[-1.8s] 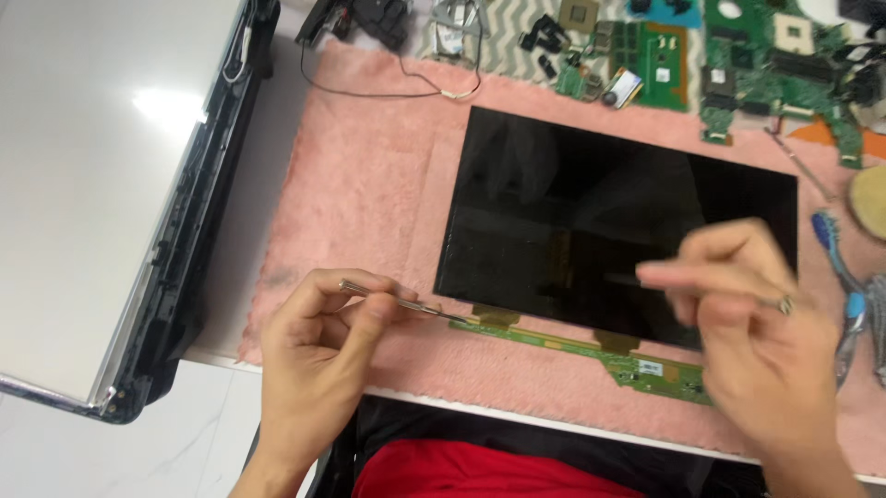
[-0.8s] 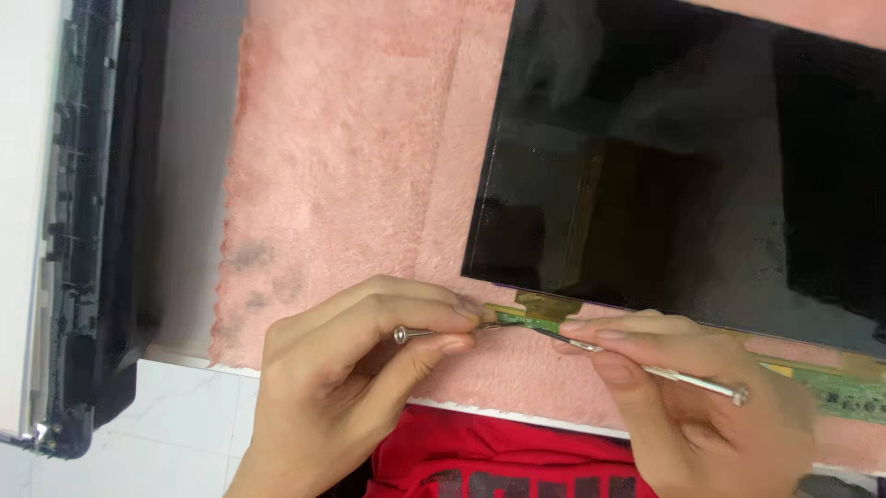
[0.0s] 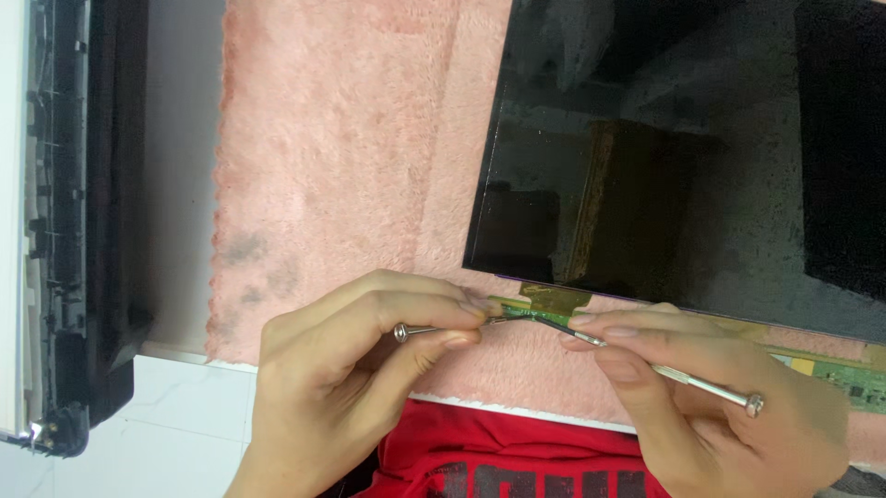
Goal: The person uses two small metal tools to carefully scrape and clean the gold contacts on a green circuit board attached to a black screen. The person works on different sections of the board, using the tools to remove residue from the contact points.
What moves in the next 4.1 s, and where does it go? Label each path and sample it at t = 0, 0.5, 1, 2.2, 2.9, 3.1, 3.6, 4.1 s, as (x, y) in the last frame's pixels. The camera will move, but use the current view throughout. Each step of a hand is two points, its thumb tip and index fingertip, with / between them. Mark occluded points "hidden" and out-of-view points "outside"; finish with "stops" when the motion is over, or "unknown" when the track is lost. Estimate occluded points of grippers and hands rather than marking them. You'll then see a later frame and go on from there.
silver precision screwdriver with black tip: (647, 364) (643, 361) (658, 349) (648, 349) (655, 352) (652, 351) (645, 358) (653, 354)
right hand: (607, 359)/(586, 333) (598, 345)/(588, 344) (618, 333)/(613, 325) (613, 329)/(584, 344) (623, 346)/(591, 337) (615, 330)/(604, 335) (597, 337)/(594, 328) (612, 336)/(593, 337)

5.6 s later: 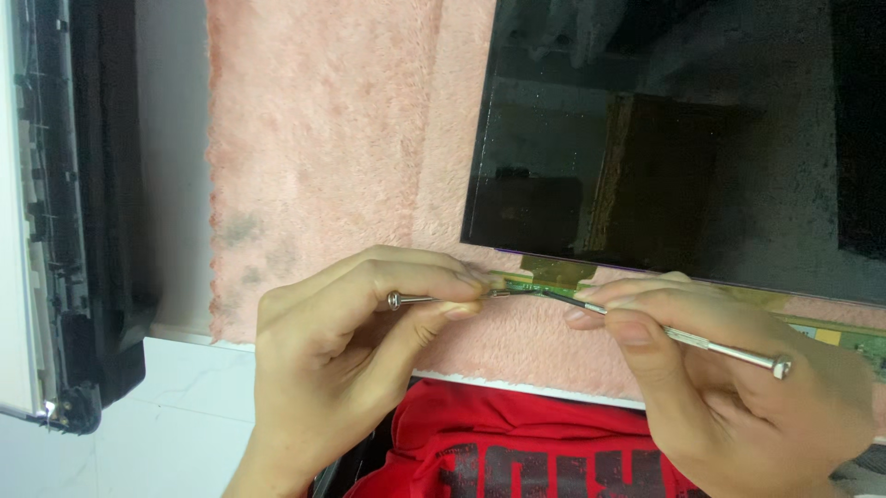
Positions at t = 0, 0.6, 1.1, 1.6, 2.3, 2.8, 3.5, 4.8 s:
small silver precision screwdriver: (454, 296) (458, 297) (444, 302) (451, 298) (453, 295) (452, 295) (509, 415) (481, 367)
silver precision screwdriver with black tip: (660, 329) (652, 336) (662, 332) (652, 338) (653, 338) (657, 339) (657, 328) (717, 373)
left hand: (464, 300)/(469, 300) (466, 300)/(477, 298) (461, 305)/(481, 291) (466, 300)/(489, 287) (457, 294)/(486, 295) (459, 297)/(485, 295) (527, 442)/(569, 405) (520, 379)/(505, 364)
right hand: (628, 311)/(594, 318) (608, 320)/(587, 308) (588, 307)/(601, 306) (577, 315)/(602, 311) (573, 309)/(593, 314) (582, 312)/(596, 317) (603, 363)/(557, 273) (679, 369)/(672, 363)

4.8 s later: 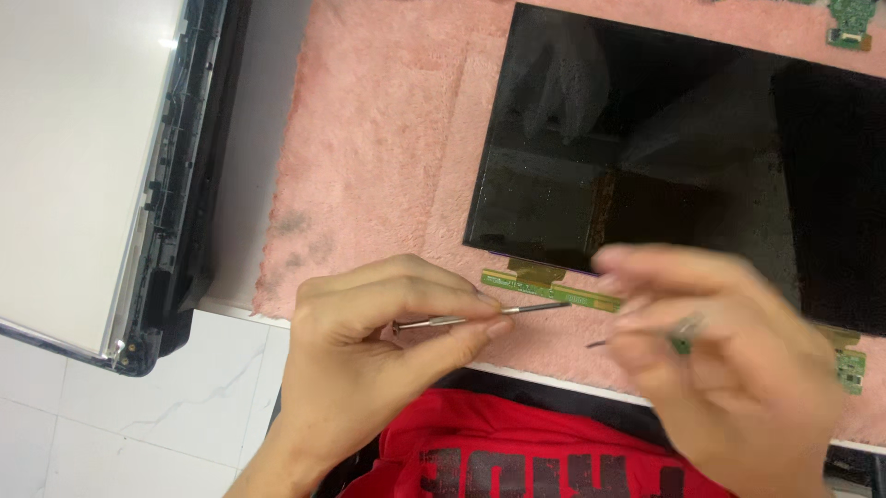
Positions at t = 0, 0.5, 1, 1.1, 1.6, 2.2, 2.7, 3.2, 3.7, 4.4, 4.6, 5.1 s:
small silver precision screwdriver: (478, 317) (465, 305) (469, 286) (471, 287) (470, 284) stops
silver precision screwdriver with black tip: (645, 335) (614, 363) (666, 324) (663, 334) (662, 311) (612, 319) stops
left hand: (505, 329)/(495, 313) (490, 320)/(488, 306) (479, 290)/(488, 277) (481, 292)/(488, 277) (477, 285)/(496, 275) (477, 288)/(492, 278) (477, 288)/(490, 276) (475, 284)/(488, 275) stops
right hand: (619, 331)/(616, 332) (597, 367)/(588, 373) (608, 313)/(619, 301) (626, 320)/(628, 322) (633, 304)/(599, 301) (566, 305)/(593, 307) (563, 305)/(591, 307) (571, 307)/(593, 312) (565, 307)/(591, 307) (568, 303)/(588, 305) (577, 303)/(601, 306) (574, 303)/(598, 305)

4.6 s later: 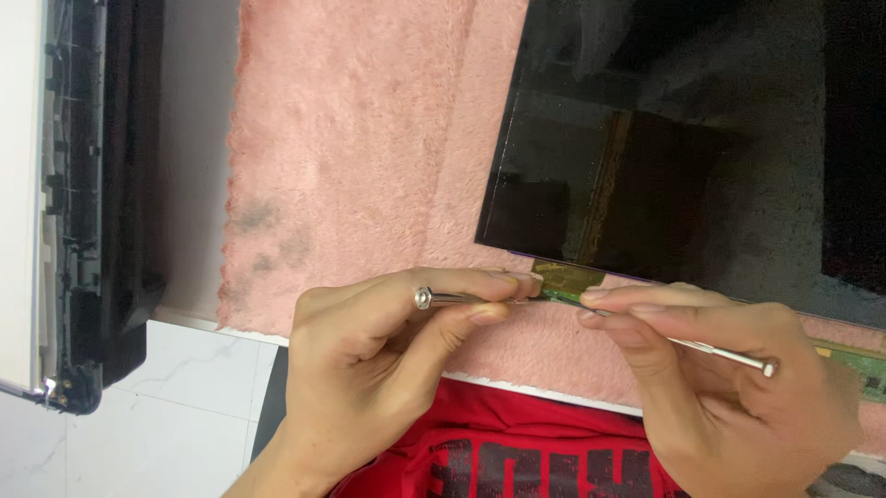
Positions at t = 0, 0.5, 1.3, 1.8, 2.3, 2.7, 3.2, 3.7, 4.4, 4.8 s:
right hand: (616, 315)/(649, 322) (611, 313)/(644, 320) (603, 313)/(631, 321) (610, 312)/(638, 316) (611, 314)/(641, 318) (615, 315)/(645, 319) (614, 312)/(645, 322) (600, 313)/(629, 322) (614, 313)/(639, 322) (616, 311)/(642, 316)

